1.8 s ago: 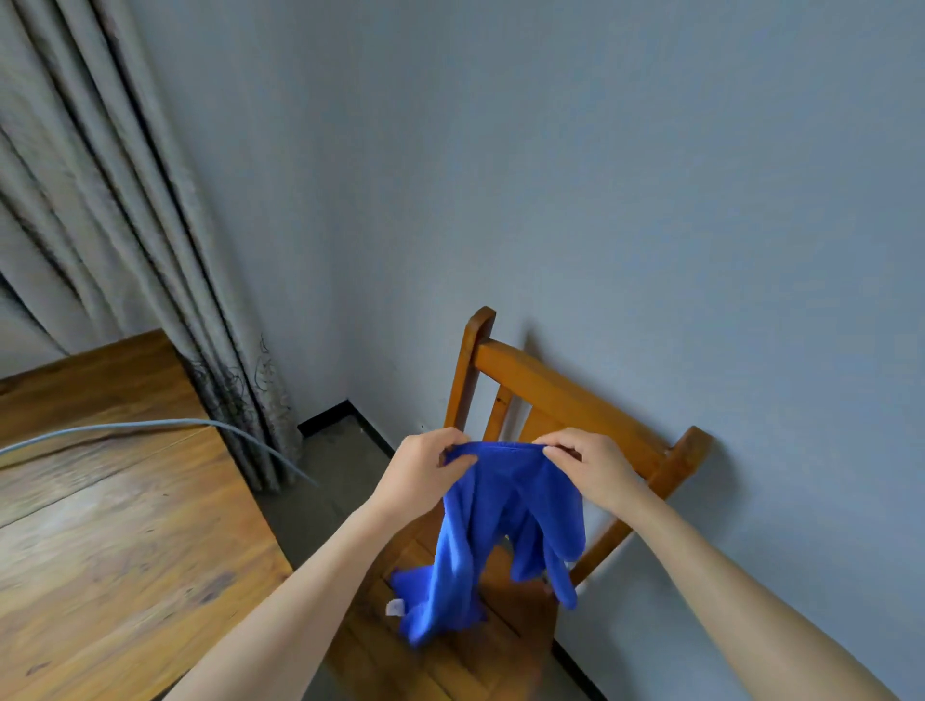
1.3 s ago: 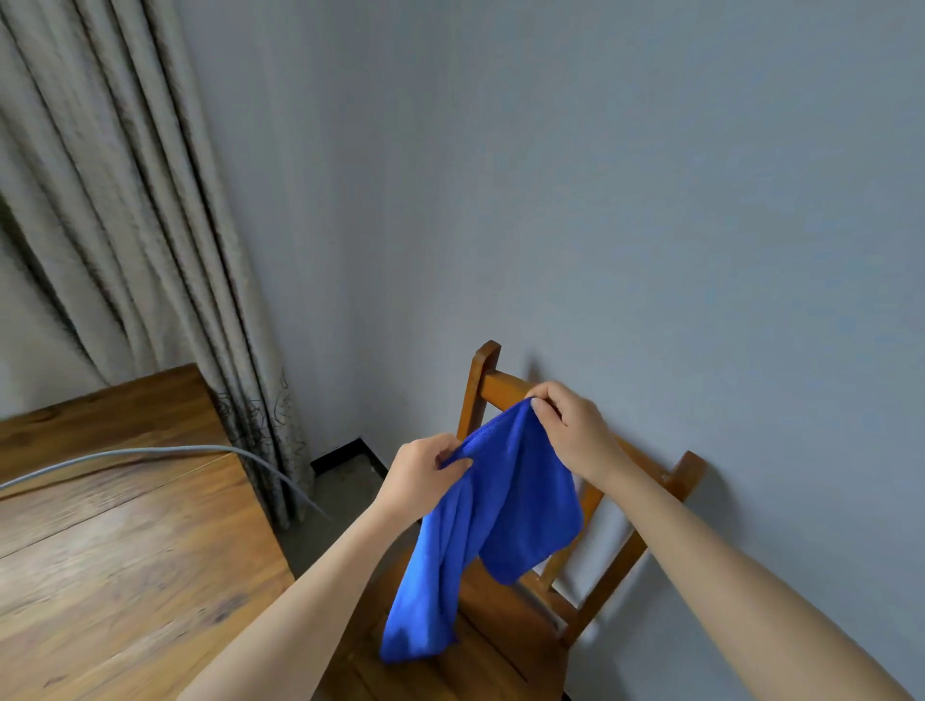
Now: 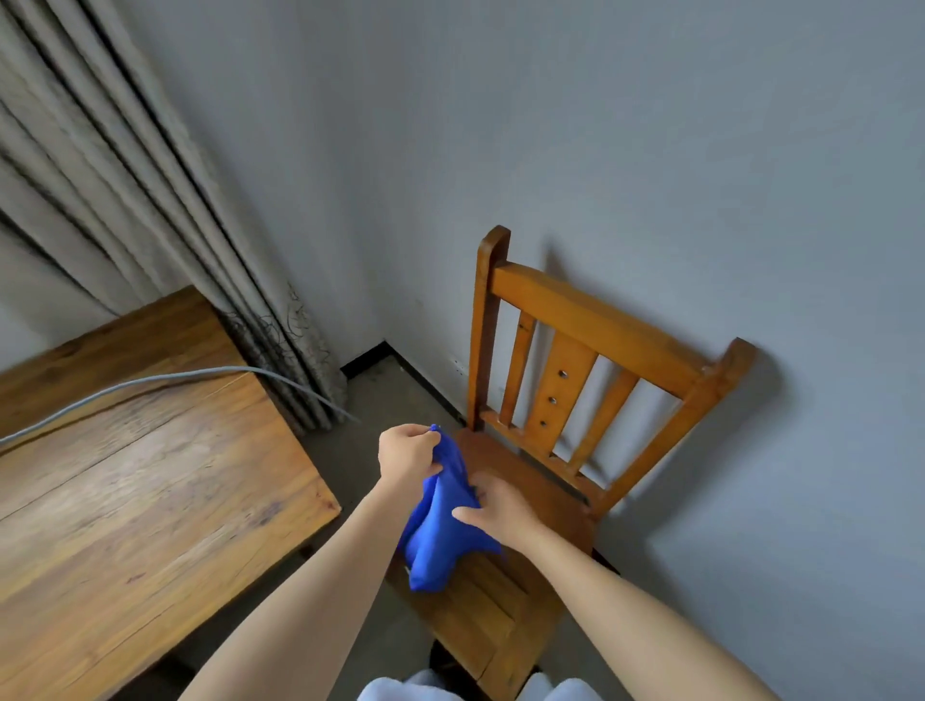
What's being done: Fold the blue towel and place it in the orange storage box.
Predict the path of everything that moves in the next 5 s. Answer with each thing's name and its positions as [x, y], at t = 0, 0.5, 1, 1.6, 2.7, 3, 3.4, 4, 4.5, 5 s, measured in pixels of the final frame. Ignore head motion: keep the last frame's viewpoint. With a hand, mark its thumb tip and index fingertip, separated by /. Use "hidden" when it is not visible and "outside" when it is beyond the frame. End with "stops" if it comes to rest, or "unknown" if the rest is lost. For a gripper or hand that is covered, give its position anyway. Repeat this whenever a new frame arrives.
blue towel with white tag: [438, 520] [425, 496] [470, 538] [439, 491] [439, 426] [428, 329] [426, 322] [486, 610] outside [481, 626]
left hand: [431, 438]/[442, 437] [372, 429]/[383, 432] [481, 452]/[490, 448] [439, 428]/[443, 411] [358, 251]/[360, 260] [252, 96]/[237, 96] [251, 140]/[244, 146] [265, 586]/[270, 611] outside [359, 599]/[370, 602]
right hand: [442, 509]/[455, 503] [493, 468]/[497, 473] [482, 439]/[484, 442] [512, 410]/[510, 413] [568, 389]/[581, 391] [611, 223]/[600, 228] [662, 214]/[640, 218] [667, 503]/[662, 509] [673, 646]/[664, 650] [613, 581]/[609, 577]

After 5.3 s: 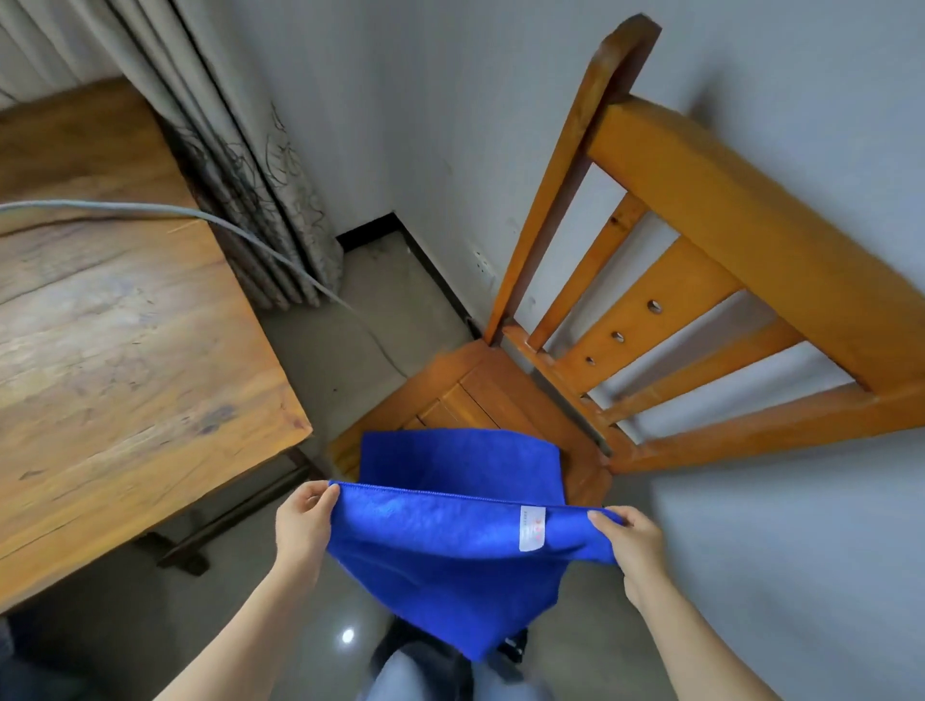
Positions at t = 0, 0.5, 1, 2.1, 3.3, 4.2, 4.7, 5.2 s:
blue towel with white tag: [462, 535] [470, 508] [467, 512] [473, 513] [470, 506] [480, 385] [455, 512] [460, 521]
left hand: [333, 485]/[342, 486] [352, 429]/[351, 430] [367, 431]/[363, 434] [388, 436]/[386, 437] [375, 435]/[373, 432] [275, 375]/[281, 363] [304, 564]/[312, 556] [334, 509]/[337, 497]
right hand: [591, 517]/[596, 516] [550, 449]/[551, 452] [546, 442]/[558, 445] [547, 430]/[562, 417] [559, 435]/[556, 434] [683, 376]/[667, 351] [577, 525]/[585, 537] [567, 487]/[566, 488]

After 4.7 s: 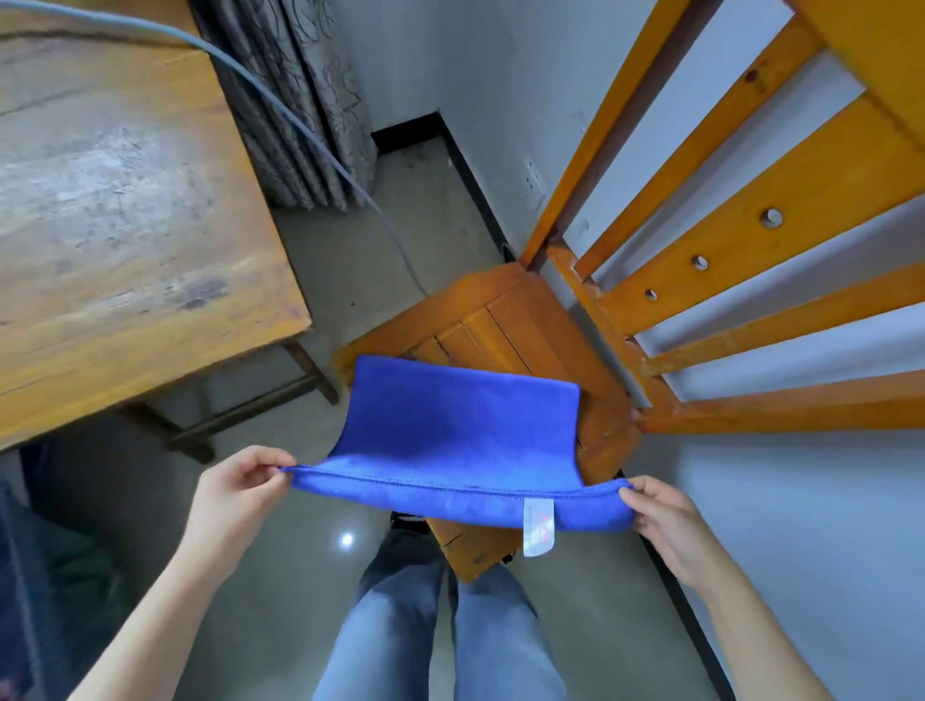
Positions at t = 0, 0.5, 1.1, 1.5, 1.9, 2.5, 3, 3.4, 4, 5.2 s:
blue towel with white tag: [462, 445] [466, 456] [464, 448] [467, 442] [540, 452] [498, 441] [490, 448] [490, 455] [479, 452] [517, 457]
left hand: [286, 472]/[295, 465] [330, 421]/[334, 408] [366, 439]/[346, 413] [429, 480]/[426, 438] [467, 450]/[469, 411] [432, 426]/[439, 419] [434, 424]/[427, 414] [467, 400]/[478, 389] [440, 514]/[443, 447] [442, 502]/[466, 478]
right hand: [602, 483]/[608, 497] [592, 439]/[592, 440] [559, 460]/[586, 454] [567, 459]/[580, 466] [646, 463]/[656, 473] [471, 470]/[480, 440] [493, 462]/[489, 454] [520, 428]/[523, 395] [514, 515]/[520, 459] [556, 486]/[542, 484]

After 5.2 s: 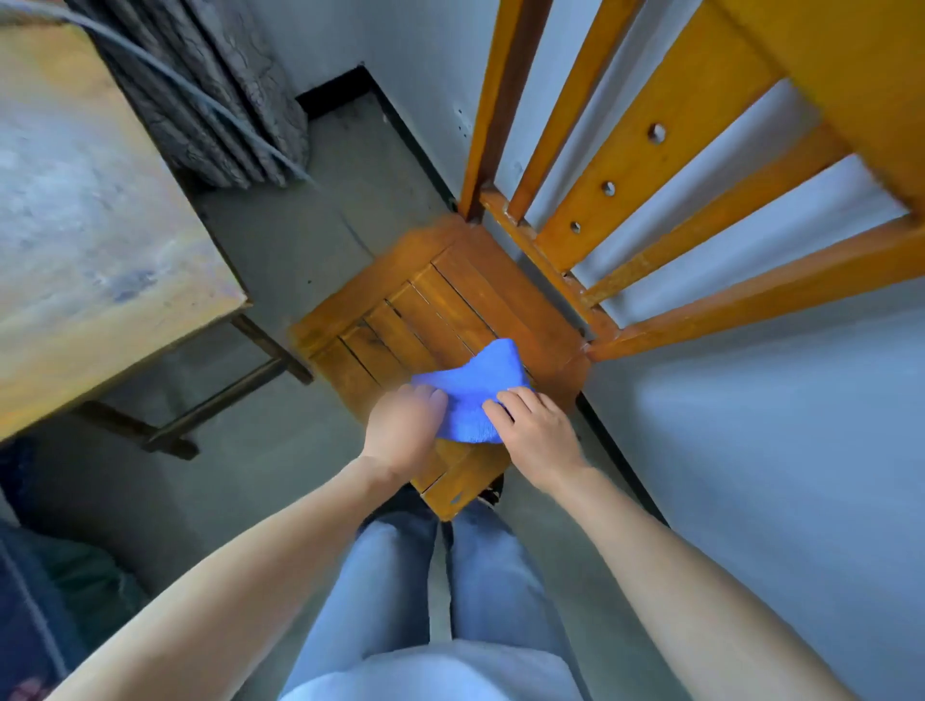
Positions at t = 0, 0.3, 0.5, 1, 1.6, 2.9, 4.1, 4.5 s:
blue towel with white tag: [470, 395] [451, 336] [350, 232] outside hidden outside outside outside
left hand: [406, 447]/[425, 421] [375, 410]/[389, 373] [273, 348]/[264, 299] outside unknown
right hand: [507, 414]/[495, 415] [502, 356]/[482, 345] [420, 257]/[386, 231] outside unknown

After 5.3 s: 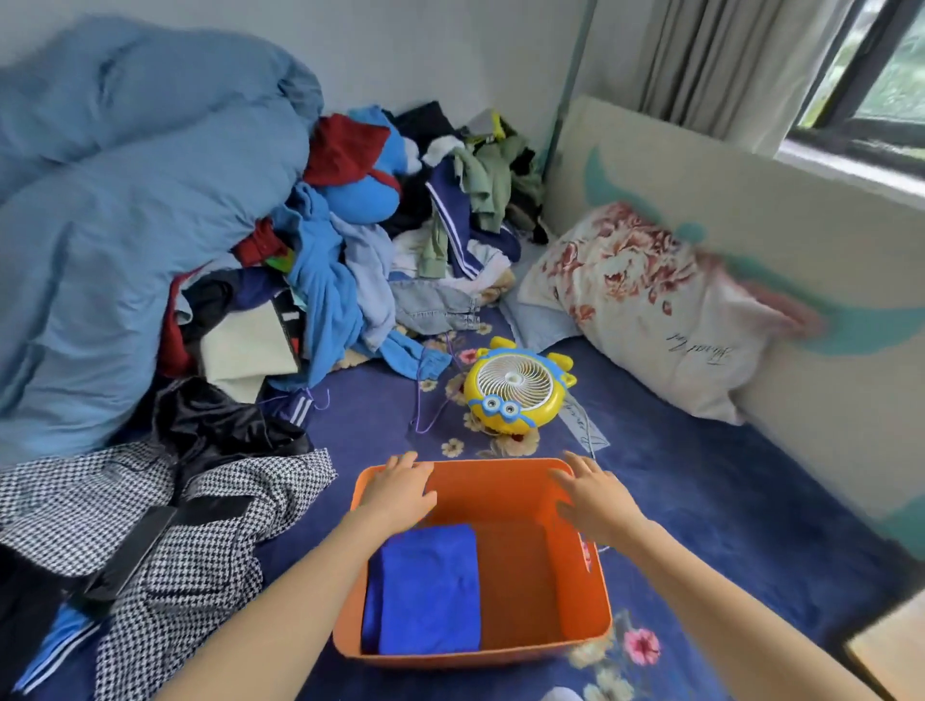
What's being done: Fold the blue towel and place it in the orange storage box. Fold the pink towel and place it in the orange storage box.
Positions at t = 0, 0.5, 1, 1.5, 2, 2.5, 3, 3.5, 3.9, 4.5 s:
left hand: [434, 486]/[430, 462] [471, 407]/[470, 376] [475, 444]/[463, 414] outside unknown
right hand: [558, 492]/[543, 461] [639, 443]/[627, 392] [640, 440]/[620, 393] outside unknown

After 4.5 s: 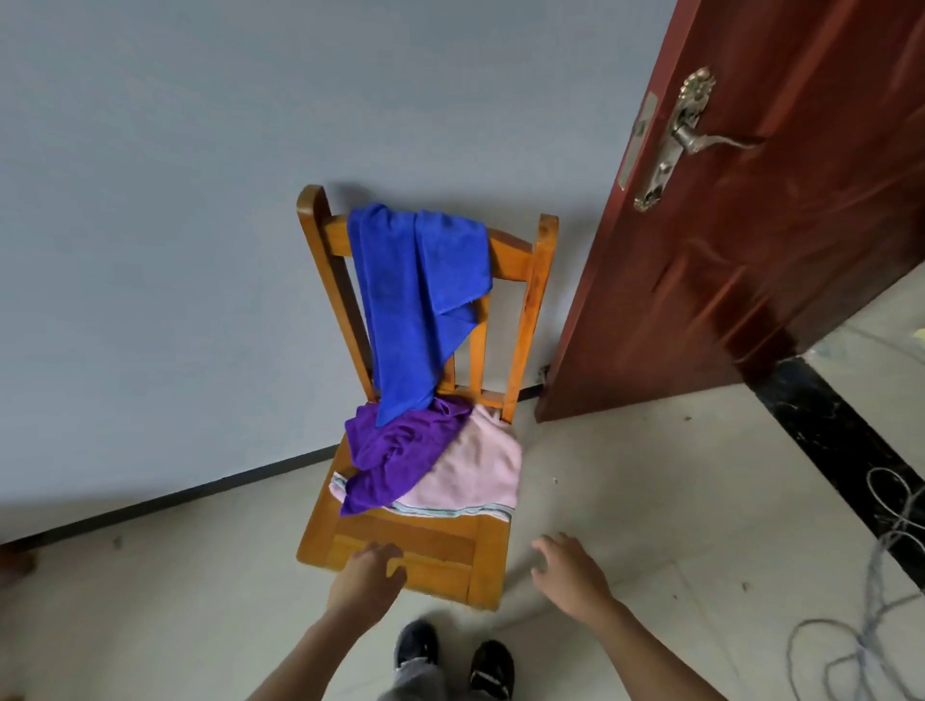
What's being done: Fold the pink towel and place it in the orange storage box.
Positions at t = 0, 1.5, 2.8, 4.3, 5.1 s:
pink towel with striped edges: [470, 470] [478, 437] [425, 365] [320, 426] [334, 426]
left hand: [404, 562]/[405, 547] [483, 501]/[472, 477] [308, 433]/[306, 430] [218, 384]/[211, 370] [184, 442]/[200, 450]
right hand: [534, 561]/[532, 539] [502, 467]/[494, 471] [443, 182]/[429, 183] [355, 259]/[331, 257] [365, 224]/[356, 228]

